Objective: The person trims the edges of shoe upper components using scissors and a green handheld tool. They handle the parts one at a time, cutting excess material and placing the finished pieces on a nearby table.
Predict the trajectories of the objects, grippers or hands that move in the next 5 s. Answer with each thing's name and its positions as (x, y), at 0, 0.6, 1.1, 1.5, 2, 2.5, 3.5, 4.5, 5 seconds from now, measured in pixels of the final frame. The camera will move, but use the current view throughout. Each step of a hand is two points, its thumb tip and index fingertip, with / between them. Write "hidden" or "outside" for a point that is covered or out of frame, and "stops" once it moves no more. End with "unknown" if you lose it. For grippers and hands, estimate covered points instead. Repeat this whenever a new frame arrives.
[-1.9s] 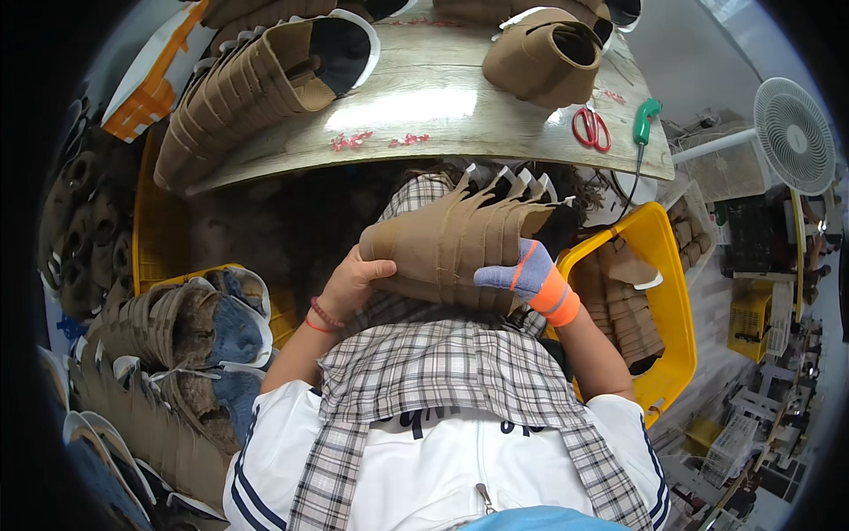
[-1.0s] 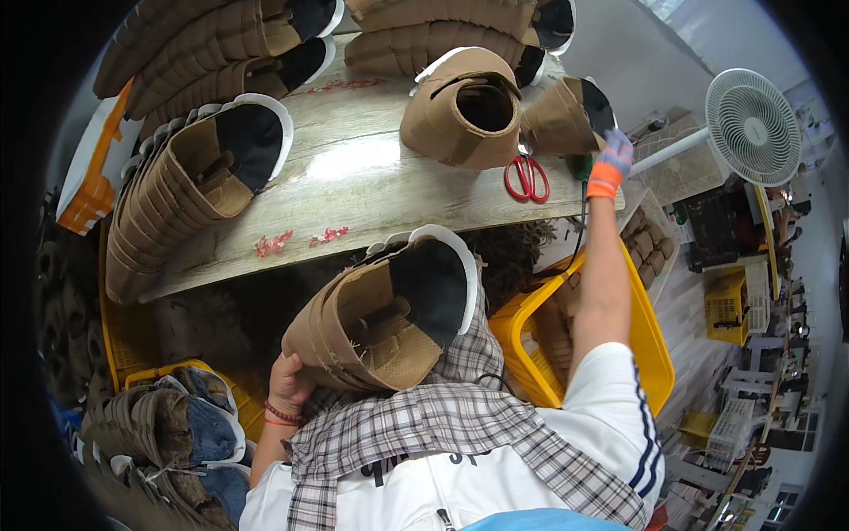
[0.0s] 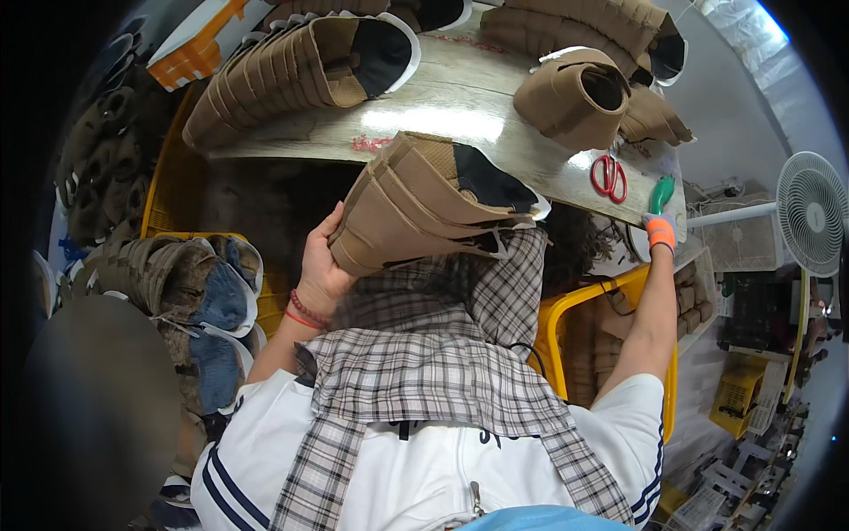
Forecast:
green electric cutter: (661, 195) (613, 335) (517, 343) (515, 360) (499, 332) (510, 311) (603, 274) (525, 275) (560, 257)
brown shoe upper with white toe: (431, 199) (427, 208) (415, 216) (417, 220) (405, 194) (422, 153) (451, 116) (441, 138) (468, 114)
brown shoe upper with white toe: (371, 232) (355, 242) (338, 249) (341, 251) (348, 234) (371, 183) (419, 109) hidden hidden
brown shoe upper with white toe: hidden hidden hidden hidden hidden hidden hidden (400, 158) (422, 122)
left hand: (336, 204)/(364, 197) (322, 211)/(348, 204) (308, 214)/(336, 207) (310, 213)/(341, 208) (358, 283)/(359, 250) (397, 278)/(397, 264) (412, 208)/(423, 183) (400, 202)/(406, 167) (425, 235)/(441, 225)
right hand: (648, 217)/(658, 217) (589, 302)/(611, 295) (544, 330)/(563, 311) (537, 339)/(556, 317) (487, 324)/(519, 301) (484, 309)/(520, 290) (538, 271)/(564, 265) (493, 287)/(523, 258) (515, 273)/(535, 254)

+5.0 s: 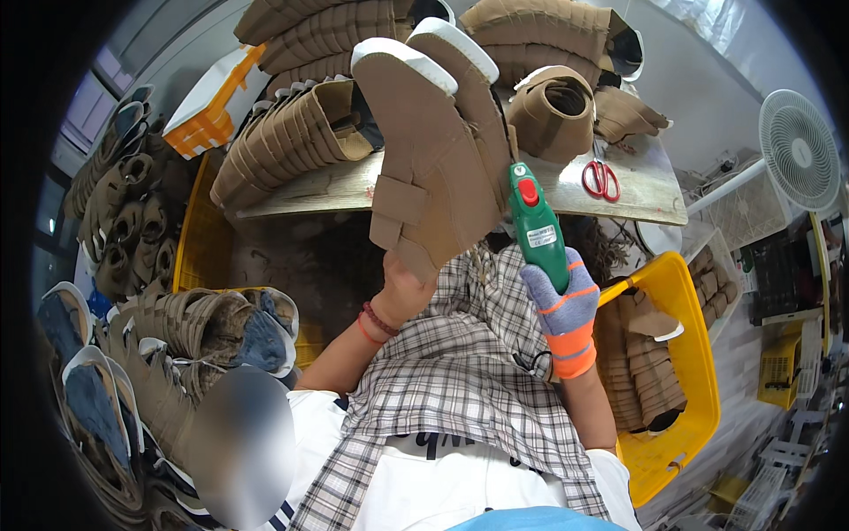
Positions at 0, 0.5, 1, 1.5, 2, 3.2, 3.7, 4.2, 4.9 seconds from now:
green electric cutter: (537, 228) (557, 214) (509, 300) (489, 299) (486, 276) (542, 244) (509, 263) (493, 279) (474, 262)
brown shoe upper with white toe: (458, 146) (450, 173) (387, 229) (384, 229) (380, 201) (392, 84) (351, 180) (369, 201) (354, 183)
brown shoe upper with white toe: (422, 159) (417, 194) (342, 250) (346, 255) (349, 230) (469, 125) stops
left hand: (440, 255)/(452, 244) (419, 280)/(421, 261) (303, 218)/(326, 208) (304, 225)/(327, 211) (326, 257)/(331, 220) (390, 111)/(389, 99) (274, 171)/(293, 156) (304, 188)/(325, 177) (326, 243)/(325, 205)
right hand: (521, 271)/(538, 254) (544, 259)/(555, 247) (512, 330)/(537, 294) (490, 334)/(511, 294) (481, 321)/(501, 282) (529, 280)/(550, 264) (504, 295)/(532, 261) (490, 314)/(518, 273) (467, 314)/(491, 268)

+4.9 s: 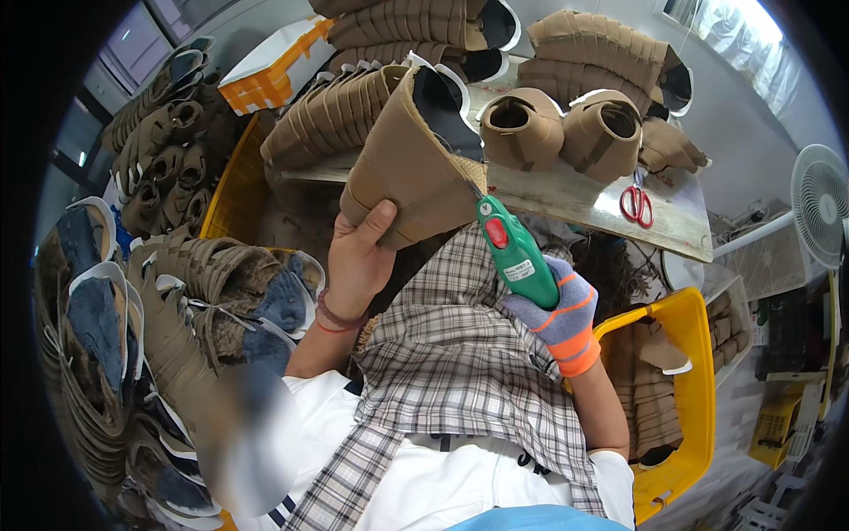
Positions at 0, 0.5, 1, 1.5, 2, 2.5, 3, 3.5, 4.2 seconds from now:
green electric cutter: (516, 254) (533, 235) (581, 230) (643, 286) (655, 319) (663, 331) (703, 361) (582, 359) (552, 331)
brown shoe upper with white toe: (670, 147) (670, 147) (670, 147) (670, 147) (664, 144) (676, 144) (676, 214) (516, 240) (503, 227)
brown shoe upper with white toe: (414, 159) (438, 140) (476, 130) (532, 113) stops
brown shoe upper with white toe: hidden hidden hidden hidden hidden hidden hidden (483, 237) (463, 230)
left hand: (382, 206)/(387, 171) (450, 234)/(457, 222) (459, 227)/(469, 212) (501, 117)/(512, 89) (638, 145)/(641, 156) (655, 152)/(655, 156) (631, 180)/(649, 184) (440, 197)/(465, 197) (410, 201)/(437, 192)
right hand: (501, 301)/(530, 262) (523, 281)/(542, 251) (564, 268)/(579, 257) (629, 303)/(631, 308) (643, 331)/(644, 334) (649, 341)/(652, 344) (679, 372)/(690, 375) (569, 386)/(606, 364) (540, 364)/(574, 330)

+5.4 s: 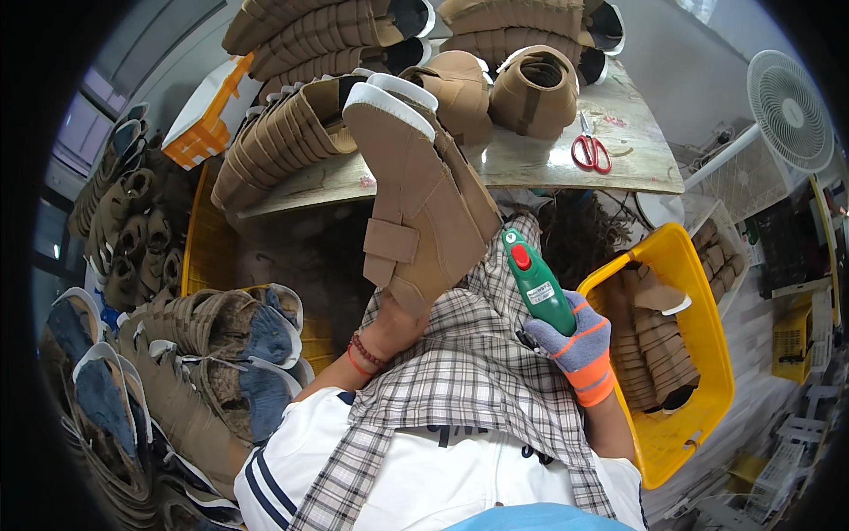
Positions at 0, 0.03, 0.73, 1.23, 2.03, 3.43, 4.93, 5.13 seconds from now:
green electric cutter: (536, 281) (536, 280) (567, 227) (566, 226) (523, 193) (599, 232) (538, 274) (585, 230)
brown shoe upper with white toe: (460, 186) (461, 186) (441, 133) (422, 43) (404, 102) (482, 198) (467, 191) (454, 224)
brown shoe upper with white toe: (414, 199) (414, 199) (405, 133) (420, 113) (455, 73) stops
left hand: (429, 302)/(439, 284) (429, 302)/(440, 284) (384, 244)/(391, 207) (397, 84)/(397, 74) (436, 195)/(432, 176) (448, 232)/(457, 198) (422, 211)/(439, 187) (387, 206)/(410, 196)
right hand: (524, 326)/(548, 298) (524, 325)/(548, 298) (549, 269)/(567, 258) (553, 269)/(570, 257) (511, 250)/(536, 221) (581, 274)/(601, 257) (526, 321)/(544, 286) (568, 267)/(589, 252)

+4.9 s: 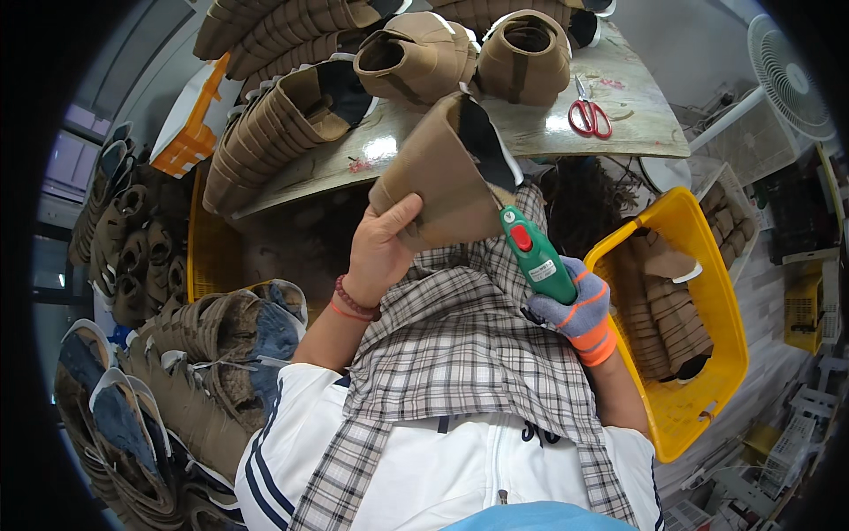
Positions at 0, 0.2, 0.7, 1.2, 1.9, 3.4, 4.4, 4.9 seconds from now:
green electric cutter: (536, 255) (586, 204) (644, 109) (636, 106) stops
red-handled scissors: (588, 114) (588, 114) (588, 114) (584, 112) (455, 224) (411, 222) (417, 277) (417, 268)
brown shoe upper with white toe: (444, 175) (440, 211) (414, 248) (413, 260) (420, 269) (409, 270) (401, 285) (402, 282)
left hand: (407, 196)/(424, 168) (374, 192)/(398, 179) (350, 224)/(369, 227) (335, 255)/(359, 252) (361, 266)/(377, 255) (363, 262)/(378, 254) (367, 310)/(372, 301) (369, 308)/(375, 300)
right hand: (529, 301)/(546, 263) (571, 241)/(593, 223) (635, 119)/(656, 126) (599, 125)/(614, 127) (505, 246)/(500, 218) (451, 231)/(452, 211) (453, 285)/(447, 266) (454, 284)/(448, 267)

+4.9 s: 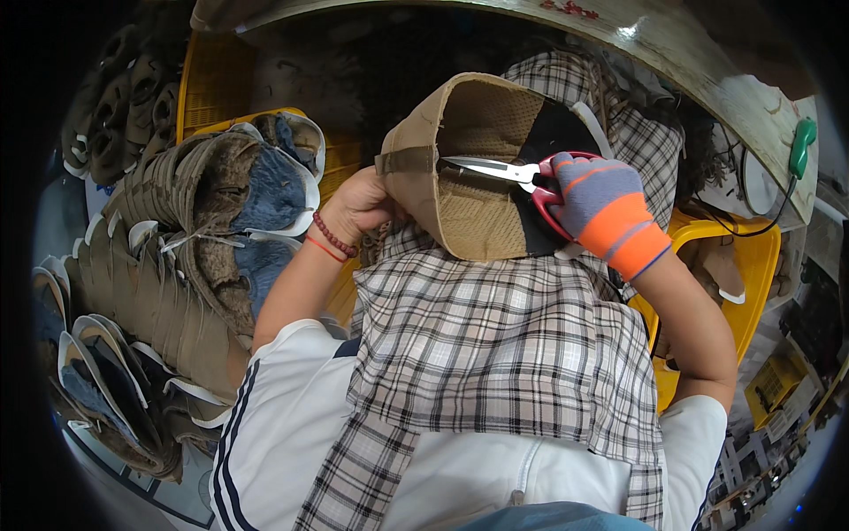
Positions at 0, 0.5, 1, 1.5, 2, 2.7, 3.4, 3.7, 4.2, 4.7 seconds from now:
red-handled scissors: (525, 175) (513, 192) (573, 207) (551, 206) (517, 195) (513, 179) (538, 178) (554, 179) (531, 155) (543, 209)
brown shoe upper with white toe: (475, 162) (469, 165) (482, 178) (483, 177) (473, 172) (466, 162) (471, 164) (477, 158) (470, 149) (482, 158)
left hand: (416, 185)/(426, 172) (419, 183)/(425, 171) (425, 194)/(434, 175) (430, 195)/(440, 176) (423, 189)/(432, 178) (410, 178)/(423, 171) (409, 171)/(420, 159) (415, 131)/(424, 122) (409, 119)/(419, 112) (436, 139)/(442, 114)
right hand: (551, 203)/(552, 176) (543, 206)/(542, 174) (574, 231)/(598, 196) (549, 244)/(583, 207) (514, 242)/(554, 199) (527, 195)/(544, 166) (557, 207)/(573, 184) (552, 194)/(585, 230) (512, 170)/(558, 193) (537, 232)/(554, 223)

